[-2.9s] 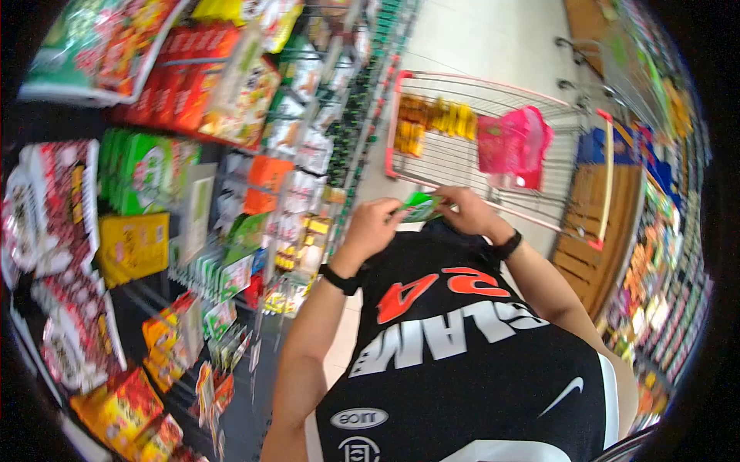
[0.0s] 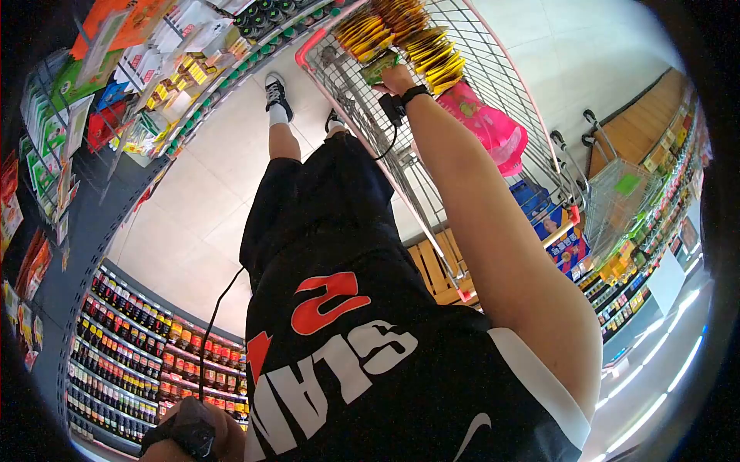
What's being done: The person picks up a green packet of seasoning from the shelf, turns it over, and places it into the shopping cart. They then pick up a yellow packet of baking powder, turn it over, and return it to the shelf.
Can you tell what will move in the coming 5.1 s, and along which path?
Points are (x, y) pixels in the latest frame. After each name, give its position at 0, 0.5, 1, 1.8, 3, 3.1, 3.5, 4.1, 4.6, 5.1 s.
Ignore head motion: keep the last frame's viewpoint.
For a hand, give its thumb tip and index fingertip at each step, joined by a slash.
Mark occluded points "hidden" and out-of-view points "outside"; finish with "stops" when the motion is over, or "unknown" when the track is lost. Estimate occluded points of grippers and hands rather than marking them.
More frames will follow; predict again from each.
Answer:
green cumin seasoning packet: hidden hidden hidden hidden hidden hidden (27, 161) (294, 103) (135, 120) (43, 156)

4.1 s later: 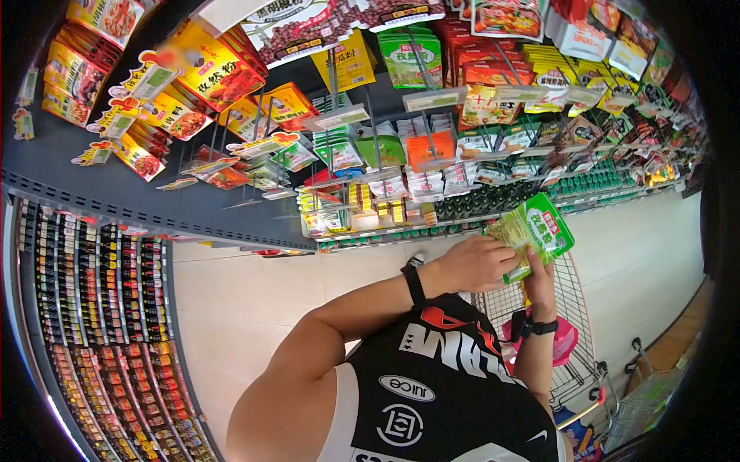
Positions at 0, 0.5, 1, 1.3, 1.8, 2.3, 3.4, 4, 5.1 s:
green cumin seasoning packet: (531, 236) (489, 212) (495, 194) (506, 236) (492, 214) (517, 280) (559, 347) (529, 331) (517, 271)
left hand: (502, 282)/(515, 260) (464, 238)/(457, 230) (469, 248)/(484, 220) (472, 235)/(485, 218) (479, 237)/(483, 226) (488, 294)/(497, 260) (526, 368)/(538, 354) (521, 317)/(518, 311) (512, 269)/(506, 265)
right hand: (533, 252)/(527, 238) (490, 232)/(497, 223) (481, 236)/(488, 220) (498, 264)/(494, 254) (484, 249)/(513, 240) (504, 297)/(504, 285) (532, 360)/(538, 344) (541, 362)/(544, 366) (619, 373)/(610, 394)

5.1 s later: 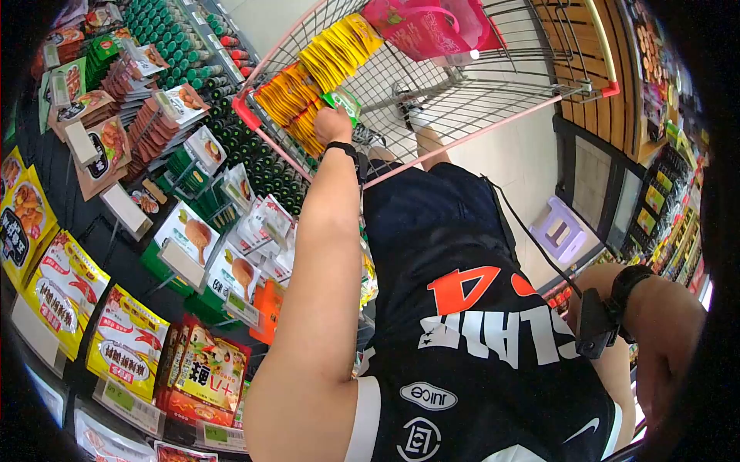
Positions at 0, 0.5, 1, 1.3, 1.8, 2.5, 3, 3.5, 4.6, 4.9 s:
left hand: (341, 106)/(338, 116) (349, 104)/(345, 111) (349, 103)/(343, 107) (351, 102)/(346, 107) (346, 103)/(341, 109) (380, 104)/(374, 100) (360, 120)/(356, 99) (357, 119)/(357, 99) (373, 262)/(371, 260) (327, 364)/(337, 356)

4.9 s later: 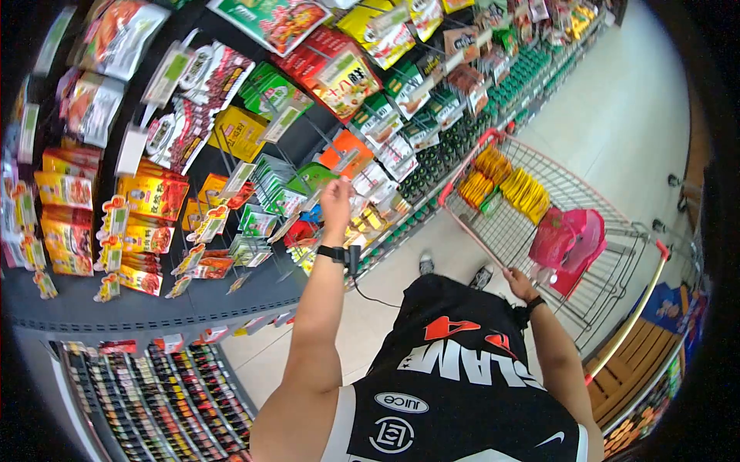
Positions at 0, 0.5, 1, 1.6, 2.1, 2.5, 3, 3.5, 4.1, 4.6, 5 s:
green cumin seasoning packet: (273, 94) (273, 94) (279, 100) (286, 134) (297, 171) (384, 236) (423, 252) (443, 236) (472, 218) (498, 211) (497, 256)
left hand: (346, 179)/(350, 189) (280, 125)/(272, 124) (288, 120)/(275, 121) (275, 148)/(282, 149) (293, 184)/(295, 187) (371, 268)/(370, 255) (405, 256)/(417, 245) (441, 248)/(438, 217) (456, 236)/(458, 229) (493, 250)/(493, 229) (483, 249)/(476, 229)
right hand: (504, 270)/(507, 272) (506, 273)/(523, 269) (501, 293)/(525, 280) (496, 286)/(522, 280) (453, 252)/(465, 241) (378, 261)/(383, 238) (406, 259)/(413, 260) (442, 253)/(439, 252) (482, 232)/(479, 223) (490, 243)/(490, 218) (499, 260)/(492, 254)

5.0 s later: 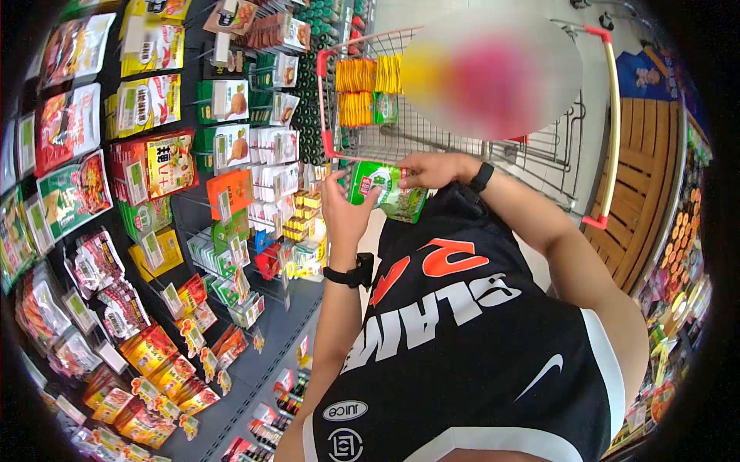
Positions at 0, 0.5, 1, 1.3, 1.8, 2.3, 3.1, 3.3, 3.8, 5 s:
green cumin seasoning packet: (387, 191) (396, 168) (401, 152) (402, 135) (389, 115) (388, 110) stops
left hand: (373, 191)/(351, 179) (386, 168)/(385, 160) (392, 153)/(395, 144) (402, 139)/(396, 135) (392, 117)/(385, 120) (392, 110)/(383, 113) (393, 110)/(383, 112) (391, 107)/(381, 110) (370, 117)/(365, 117) (162, 231)/(157, 232)
right hand: (400, 186)/(392, 183) (408, 161)/(399, 142) (422, 136)/(420, 127) (438, 138)/(445, 134) (454, 177)/(456, 166) (452, 173)/(459, 165) (451, 172)/(456, 164) (451, 172)/(456, 165) (446, 177)/(451, 165) (404, 182)/(406, 164)

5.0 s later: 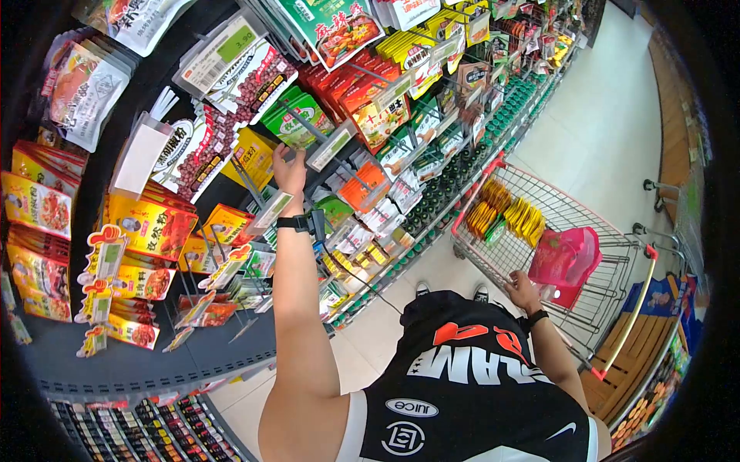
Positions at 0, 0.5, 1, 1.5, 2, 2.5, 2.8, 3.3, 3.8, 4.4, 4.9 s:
green cumin seasoning packet: (299, 120) (304, 134) (340, 180) (417, 239) (494, 261) (498, 258) (493, 257) (457, 241) (486, 257) (473, 260) (462, 257)
left hand: (300, 148)/(286, 145) (300, 149)/(296, 157) (312, 194)/(311, 192) (392, 232)/(388, 230) (464, 263)/(459, 266) (467, 264)/(464, 265) (464, 262)/(460, 265) (438, 252)/(440, 247) (478, 285)/(484, 269) (455, 280)/(457, 277) (455, 303)/(453, 284)
right hand: (506, 286)/(513, 275) (501, 287)/(509, 279) (493, 262)/(500, 260) (506, 251)/(505, 256) (505, 226)/(504, 235) (503, 218)/(503, 227) (501, 222)/(502, 230) (506, 235)/(504, 236) (477, 278)/(475, 263) (478, 280)/(491, 266) (455, 272)/(451, 268)

